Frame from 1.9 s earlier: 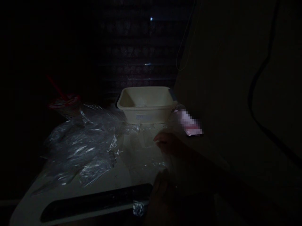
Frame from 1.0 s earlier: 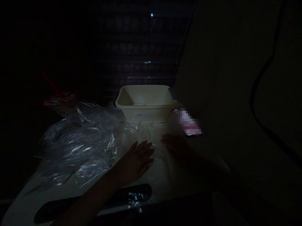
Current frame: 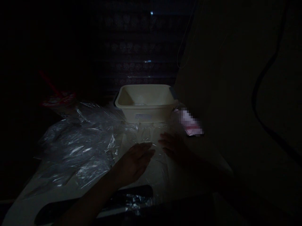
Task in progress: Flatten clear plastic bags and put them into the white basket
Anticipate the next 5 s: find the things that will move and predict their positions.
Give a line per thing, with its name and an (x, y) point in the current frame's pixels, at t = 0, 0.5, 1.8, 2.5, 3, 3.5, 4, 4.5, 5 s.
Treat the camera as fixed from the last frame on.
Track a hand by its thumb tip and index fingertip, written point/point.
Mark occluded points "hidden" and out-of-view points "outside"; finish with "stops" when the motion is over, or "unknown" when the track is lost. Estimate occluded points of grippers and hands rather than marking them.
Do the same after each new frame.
clear plastic bag: (150, 164) (150, 164) (150, 166) (150, 166) (150, 167) (146, 167) stops
left hand: (146, 162)/(156, 152) (145, 162)/(152, 156) (150, 164)/(157, 153) (150, 163)/(157, 152) (153, 169)/(160, 153) (126, 182)/(132, 164) (132, 162)/(136, 154) (127, 157)/(136, 144) (129, 158)/(129, 145)
right hand: (165, 149)/(158, 143) (165, 149)/(158, 143) (164, 176)/(159, 148) (163, 176)/(158, 155) (166, 156)/(159, 142) (161, 160)/(153, 149) (162, 162)/(154, 150) (136, 148)/(128, 138) (144, 149)/(136, 146)

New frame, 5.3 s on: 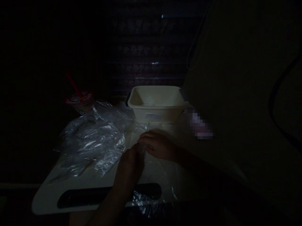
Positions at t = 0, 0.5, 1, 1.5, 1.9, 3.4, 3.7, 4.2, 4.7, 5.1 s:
left hand: (139, 154)/(140, 144) (140, 157)/(140, 149) (140, 157)/(139, 157) (139, 156)/(137, 158) (138, 157)/(135, 158) (141, 176)/(147, 158) (141, 176)/(148, 159) (141, 177)/(148, 159) (123, 204)/(142, 180) (138, 200)/(151, 191)
right hand: (147, 148)/(138, 143) (154, 149)/(145, 148) (152, 154)/(149, 149) (149, 149)/(147, 149) (152, 149)/(149, 151) (157, 158)/(149, 150) (155, 169)/(150, 150) (162, 157)/(158, 142) (179, 186)/(169, 171) (177, 193)/(168, 182)

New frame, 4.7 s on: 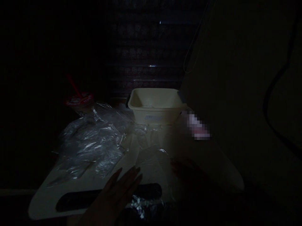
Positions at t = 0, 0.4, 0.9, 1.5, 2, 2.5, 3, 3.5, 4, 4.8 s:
clear plastic bag: (152, 169) (153, 169) (154, 169) (154, 168) (154, 167) (155, 163) (154, 162) stops
left hand: (124, 205)/(143, 181) (139, 201)/(151, 192) (139, 190)/(147, 172) (142, 193)/(152, 181) (139, 170)/(147, 171) (140, 162)/(144, 167) (141, 160)/(143, 156) (141, 162)/(140, 150) (141, 161)/(139, 149) (140, 165)/(146, 151)
right hand: (178, 186)/(169, 171) (177, 193)/(168, 183) (180, 192)/(172, 183) unknown

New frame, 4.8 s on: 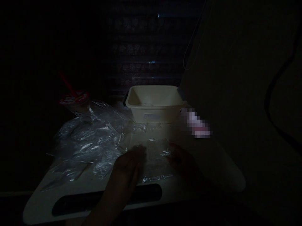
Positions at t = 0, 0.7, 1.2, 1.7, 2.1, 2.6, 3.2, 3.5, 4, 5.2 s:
left hand: (139, 166)/(145, 151) (126, 183)/(133, 170) (135, 183)/(135, 179) (136, 187)/(136, 187) (135, 172)/(138, 161) (151, 178)/(146, 157) (151, 176)/(148, 155) (151, 177)/(148, 154) unknown
right hand: (168, 157)/(167, 144) (169, 157)/(167, 146) (169, 158)/(167, 145) (170, 158)/(167, 146) (169, 158)/(167, 146) (169, 158)/(167, 146) (153, 187)/(151, 161) (156, 191)/(155, 162) (171, 175)/(170, 163) (165, 162)/(164, 145)

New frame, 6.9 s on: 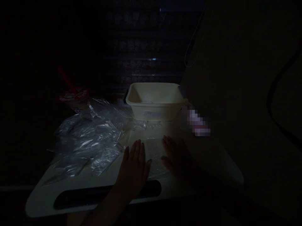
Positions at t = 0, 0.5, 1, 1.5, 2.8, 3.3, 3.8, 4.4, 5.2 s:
clear plastic bag: (152, 158) (152, 158) (152, 157) (153, 158) (153, 146) (152, 145) (152, 143) (152, 146) (154, 141)
left hand: (150, 163)/(145, 146) (150, 162)/(145, 146) (150, 162)/(145, 146) (146, 161)/(145, 144) (140, 129)/(145, 132) (147, 139)/(146, 140) (144, 137)/(143, 137) (139, 140)/(142, 142) (141, 138)/(144, 130)
right hand: (163, 159)/(162, 142) (159, 157)/(156, 142) (164, 160)/(162, 143) (172, 154)/(170, 138) (171, 130)/(155, 137) (167, 134)/(162, 133) (168, 133)/(161, 136) (169, 133)/(165, 138) (167, 138)/(166, 128)

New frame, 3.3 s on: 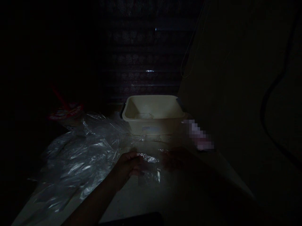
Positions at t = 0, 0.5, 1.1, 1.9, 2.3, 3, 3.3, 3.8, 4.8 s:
clear plastic bag: (152, 165) (151, 163) (152, 167) (154, 160) (154, 161) (152, 159) stops
left hand: (146, 160)/(145, 159) (142, 157)/(142, 156) (137, 160)/(140, 162) (140, 156)/(143, 147) (148, 167)/(150, 151) unknown
right hand: (167, 151)/(162, 149) (168, 150)/(161, 153) (169, 150)/(166, 155) (168, 156)/(166, 143) (174, 148)/(170, 144) (161, 180)/(163, 181) (174, 177)/(173, 177) (174, 185)/(166, 182) (148, 169)/(146, 149)

